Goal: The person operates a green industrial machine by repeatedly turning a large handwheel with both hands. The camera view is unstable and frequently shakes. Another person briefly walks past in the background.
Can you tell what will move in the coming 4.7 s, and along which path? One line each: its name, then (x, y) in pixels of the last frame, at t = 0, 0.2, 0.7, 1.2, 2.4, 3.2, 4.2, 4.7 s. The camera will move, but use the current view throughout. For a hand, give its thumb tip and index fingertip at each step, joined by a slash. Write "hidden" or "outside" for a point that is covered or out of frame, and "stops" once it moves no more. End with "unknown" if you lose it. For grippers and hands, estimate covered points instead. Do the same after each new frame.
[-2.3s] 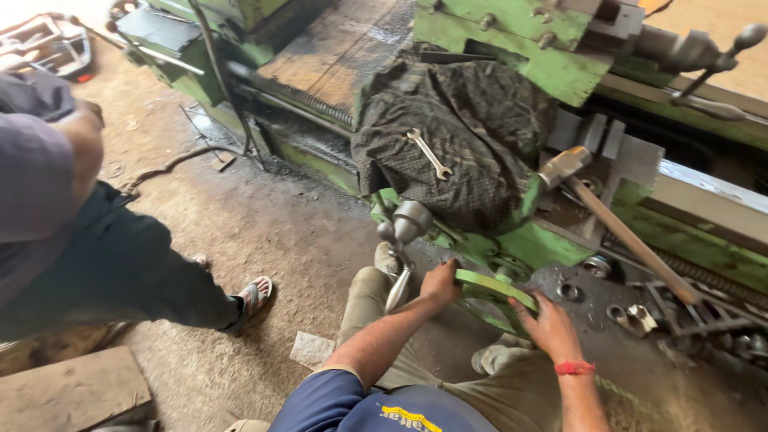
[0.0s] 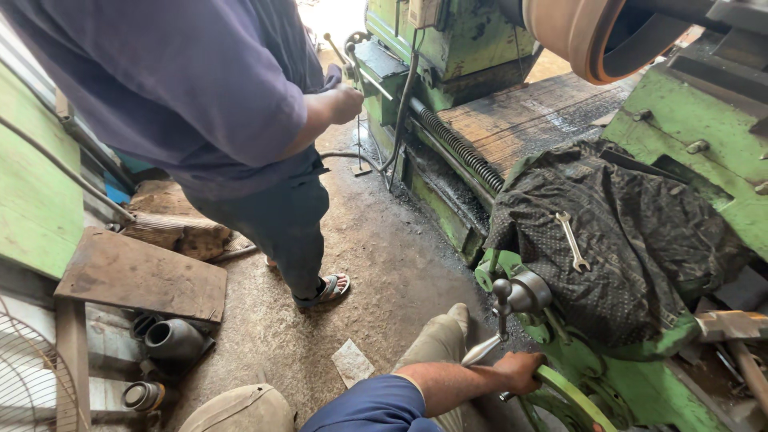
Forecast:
large green handwheel: (568, 397) (570, 400) (570, 403) (568, 402) (573, 403) (566, 406) (578, 414) (590, 426)
left hand: (539, 384)/(542, 369) (541, 384)/(544, 368) (541, 386)/(545, 368) (539, 382)/(541, 369) (539, 375)/(545, 363) (534, 378)/(538, 358) (552, 385)/(554, 368) (557, 394)/(562, 382)
right hand: (586, 396)/(609, 407) (583, 396)/(606, 407) (582, 395)/(604, 404) (583, 394)/(605, 403) (595, 419)/(621, 425) (587, 422)/(612, 427) (597, 431)/(613, 429) outside

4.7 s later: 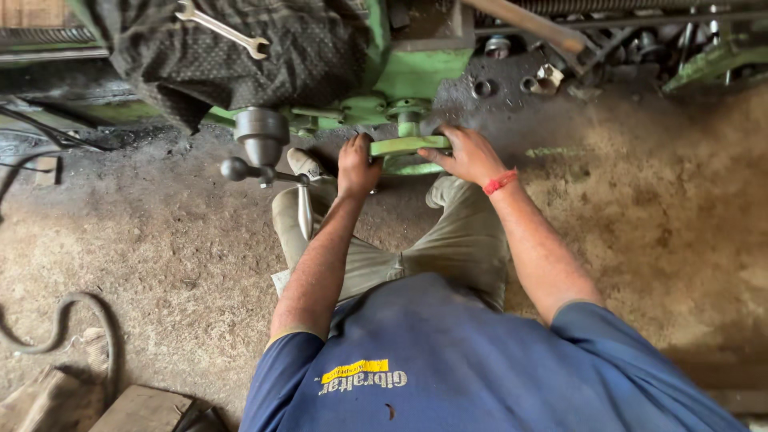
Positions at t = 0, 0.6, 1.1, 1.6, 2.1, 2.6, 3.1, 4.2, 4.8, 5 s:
large green handwheel: (409, 150) (404, 149) (401, 149) (395, 148) (388, 155) (386, 152) (396, 151) (383, 159) (389, 168) (387, 164)
left hand: (379, 155)/(371, 144) (374, 155)/(366, 144) (373, 154)/(365, 144) (367, 152)/(359, 141) (358, 159)/(346, 144) (356, 155)/(345, 137) (360, 155)/(355, 135) (359, 164)/(347, 150) (369, 170)/(361, 158) (367, 168)/(359, 156)
right hand: (421, 153)/(434, 130) (412, 149)/(430, 133) (417, 132)/(427, 137) (411, 139)/(424, 131) (395, 154)/(409, 137) (395, 151)/(410, 129) (399, 151)/(421, 133) (390, 164)/(402, 135) (380, 173)/(393, 144) (380, 170)/(392, 142)

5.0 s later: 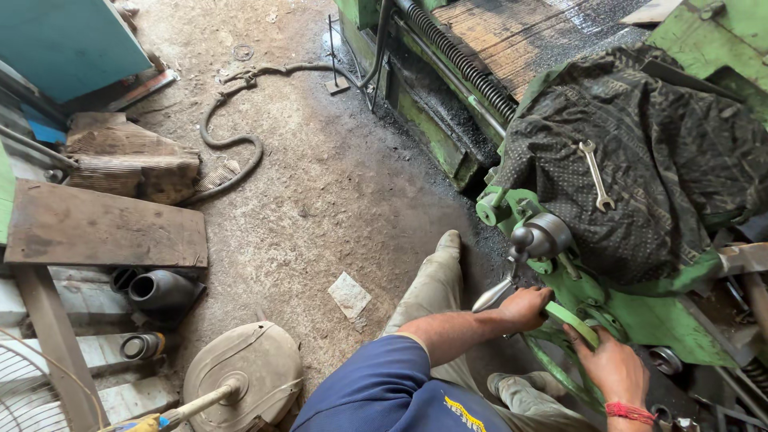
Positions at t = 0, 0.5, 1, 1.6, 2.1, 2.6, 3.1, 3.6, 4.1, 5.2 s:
large green handwheel: (565, 332) (567, 333) (561, 336) (560, 331) (565, 328) (570, 320) (577, 323) (592, 343) (591, 348) (590, 352)
left hand: (544, 314)/(548, 301) (546, 315)/(549, 302) (540, 318)/(543, 304) (539, 313)/(543, 300) (549, 340)/(548, 288) (560, 331)/(553, 286) (540, 306)/(552, 283) stops
right hand: (567, 331)/(589, 327) (568, 330)/(590, 328) (562, 332)/(584, 332) (559, 325)/(581, 322) (559, 321)/(583, 323) (559, 313)/(580, 311) (562, 308)/(590, 312) (569, 313)/(595, 324) (566, 313)/(592, 326) (562, 315)/(589, 319)

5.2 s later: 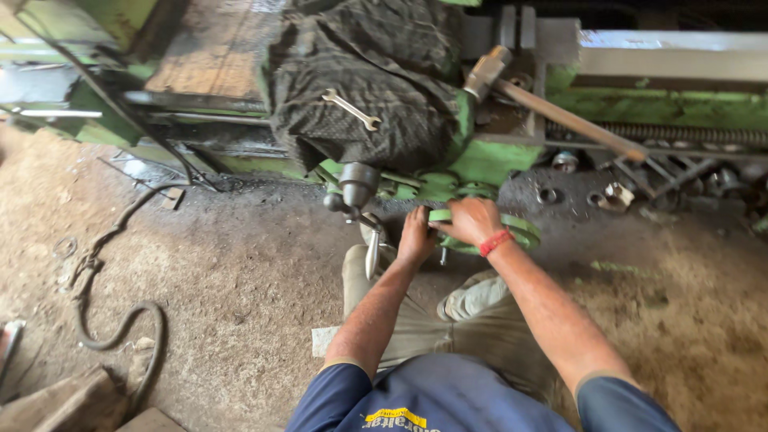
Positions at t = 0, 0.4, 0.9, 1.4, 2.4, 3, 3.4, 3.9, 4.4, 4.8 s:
large green handwheel: (478, 229) (456, 220) (466, 218) (465, 224) (453, 217) (463, 224) (464, 235) (462, 225) (452, 228) (443, 226)
left hand: (432, 227)/(423, 205) (425, 223)/(417, 205) (451, 231)/(434, 203) (457, 230)/(424, 195) (444, 221)/(413, 196) (449, 233)/(422, 207) (454, 241)/(434, 216) (449, 235)/(426, 205) (443, 232)/(418, 208) (432, 229)/(407, 209)
right hand: (432, 226)/(452, 210) (462, 221)/(477, 202) (468, 221)/(487, 203) (466, 227)/(487, 212) (462, 216)/(476, 203) (472, 225)/(489, 211) (481, 241)/(504, 224) (478, 229)/(503, 213) (462, 228)/(481, 213) (456, 228)/(477, 222)

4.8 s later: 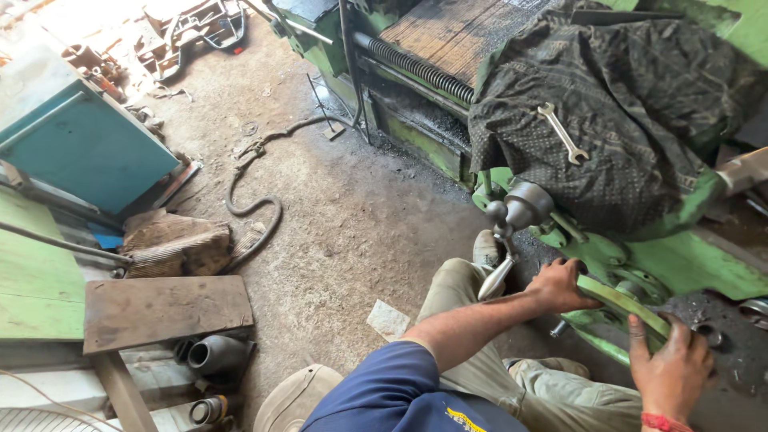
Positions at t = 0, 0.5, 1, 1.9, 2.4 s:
large green handwheel: (614, 312) (627, 315) (633, 315) (638, 322) (639, 322)
left hand: (600, 308)/(578, 267) (606, 311)/(589, 272) (614, 311)/(601, 272) (621, 320)/(592, 269) (621, 319)/(601, 278)
right hand: (633, 326)/(665, 334) (639, 326)/(676, 322) (653, 328)/(693, 323) (656, 335)/(705, 333) (657, 334)/(704, 334)

